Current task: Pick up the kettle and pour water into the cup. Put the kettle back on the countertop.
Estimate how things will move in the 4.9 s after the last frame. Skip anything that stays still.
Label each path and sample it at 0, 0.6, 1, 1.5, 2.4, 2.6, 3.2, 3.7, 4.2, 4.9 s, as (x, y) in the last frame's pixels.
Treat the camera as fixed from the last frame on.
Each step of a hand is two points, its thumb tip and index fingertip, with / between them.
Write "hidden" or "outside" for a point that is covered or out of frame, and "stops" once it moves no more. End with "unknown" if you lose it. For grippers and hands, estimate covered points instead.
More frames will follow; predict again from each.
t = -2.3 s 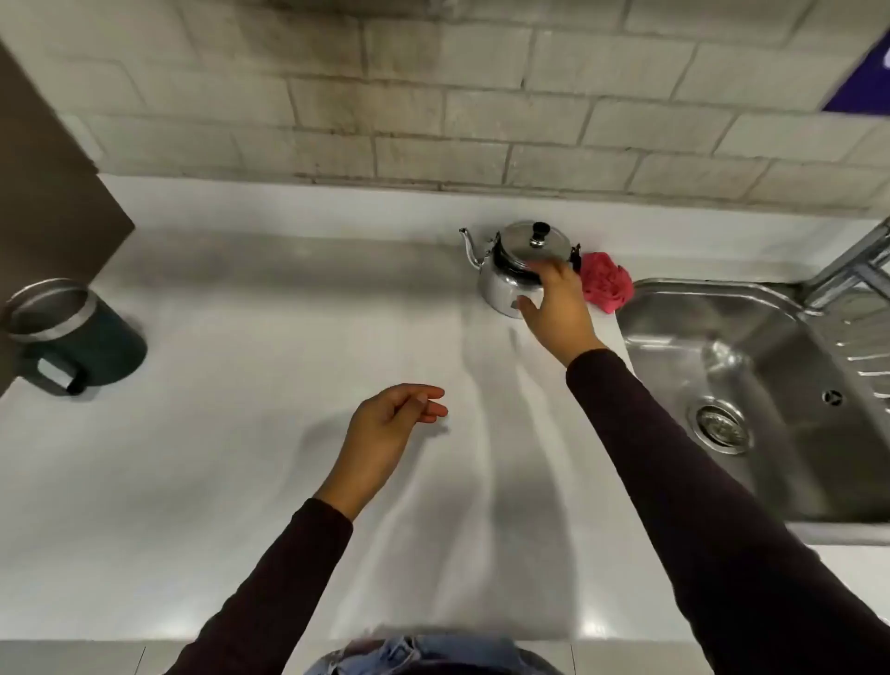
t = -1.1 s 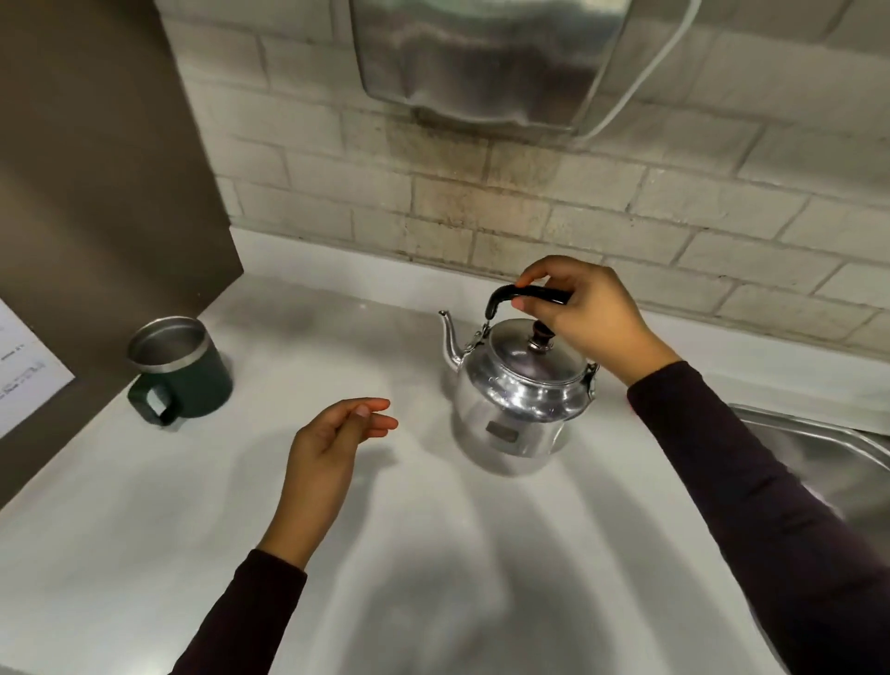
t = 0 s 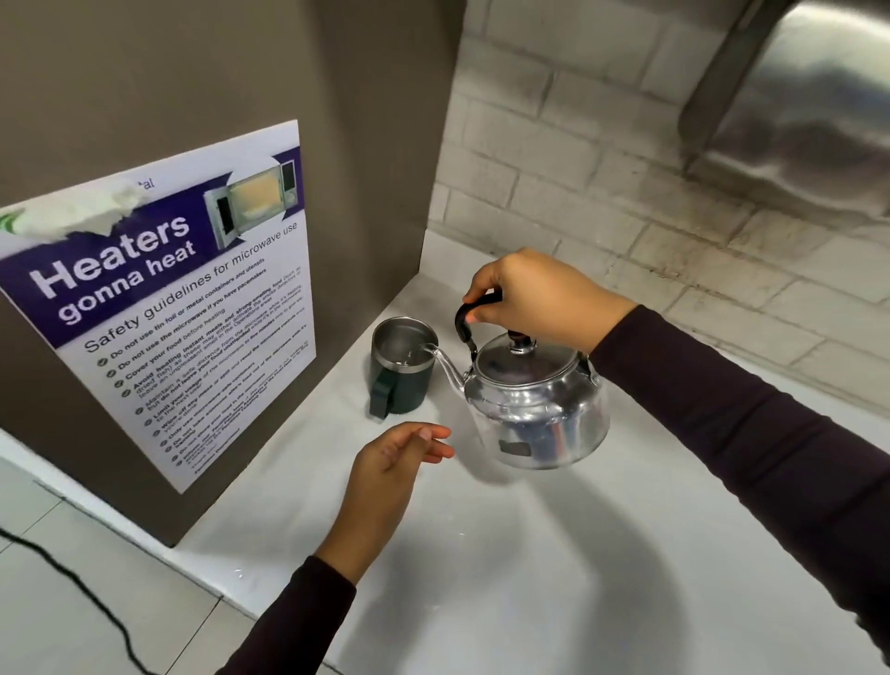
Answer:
silver kettle with black handle: (535, 399) (541, 389) (546, 384) (555, 380) (561, 388) (569, 417) (692, 512) (817, 512) (807, 465) (771, 455)
red cloth: (842, 503) (842, 503) (842, 503) (842, 503) (842, 503) (842, 503) (842, 503) (842, 503) (842, 503) (838, 485)
left hand: (422, 428)/(450, 433) (416, 419)/(442, 425) (416, 416)/(441, 424) (419, 417)/(444, 423) (422, 418)/(449, 426) (438, 417)/(465, 425) (590, 453)/(621, 469) (730, 496)/(770, 515) (760, 469)/(795, 482) (762, 513)/(794, 528)
right hand: (468, 314)/(465, 306) (458, 309)/(453, 295) (457, 303)/(453, 287) (455, 299)/(453, 285) (466, 304)/(464, 288) (505, 322)/(503, 307) (731, 425)/(752, 440) (866, 453)/(868, 448) (840, 431)/(845, 422) (871, 503)/(878, 489)

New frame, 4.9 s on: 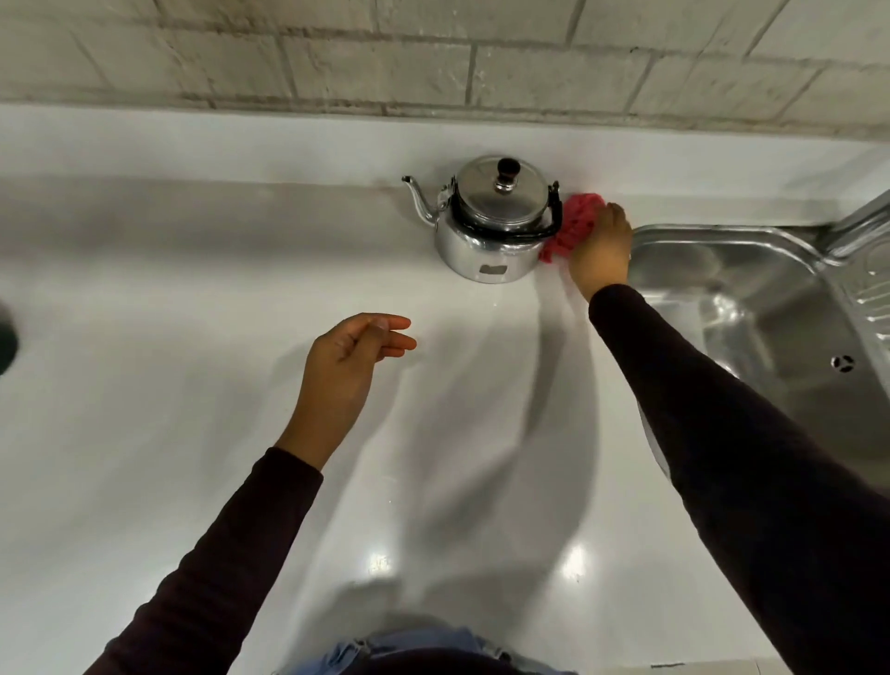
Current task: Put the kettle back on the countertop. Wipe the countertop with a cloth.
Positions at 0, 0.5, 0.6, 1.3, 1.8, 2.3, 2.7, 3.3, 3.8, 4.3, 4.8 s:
dark green metal mug: (6, 342) (6, 342) (6, 342) (6, 342) outside outside outside outside outside outside outside
red cloth: (573, 225) (529, 309) (489, 336) (145, 376) (134, 346) (45, 281) outside outside (85, 431) (142, 400) (239, 418)
left hand: (377, 319)/(408, 321) (329, 366)/(362, 368) (303, 371)/(334, 373) outside outside outside outside outside outside outside (8, 426)/(30, 421)
right hand: (575, 236)/(588, 215) (495, 323)/(517, 342) (450, 366)/(475, 372) (106, 439)/(110, 415) (61, 386)/(110, 323) outside outside outside (60, 464)/(46, 446) (110, 429)/(118, 401) (213, 414)/(214, 392)

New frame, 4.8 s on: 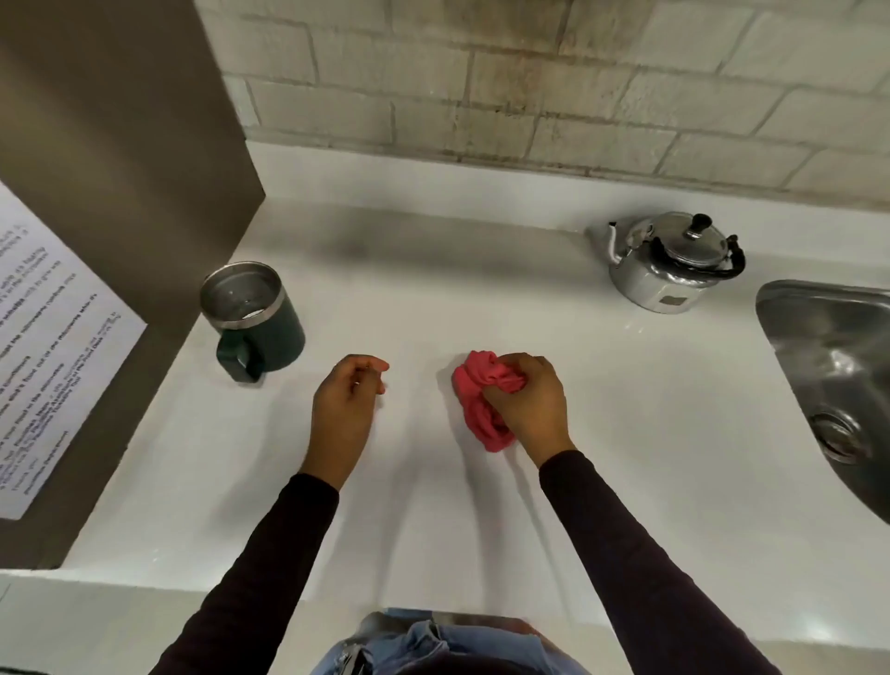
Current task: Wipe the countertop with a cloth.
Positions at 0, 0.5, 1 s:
red cloth: (485, 395) (709, 374) (753, 267)
left hand: (370, 370)/(385, 369) (579, 357)/(606, 361) (613, 328)/(639, 331)
right hand: (488, 385)/(490, 368) (720, 345)/(738, 336) (753, 265)/(755, 252)

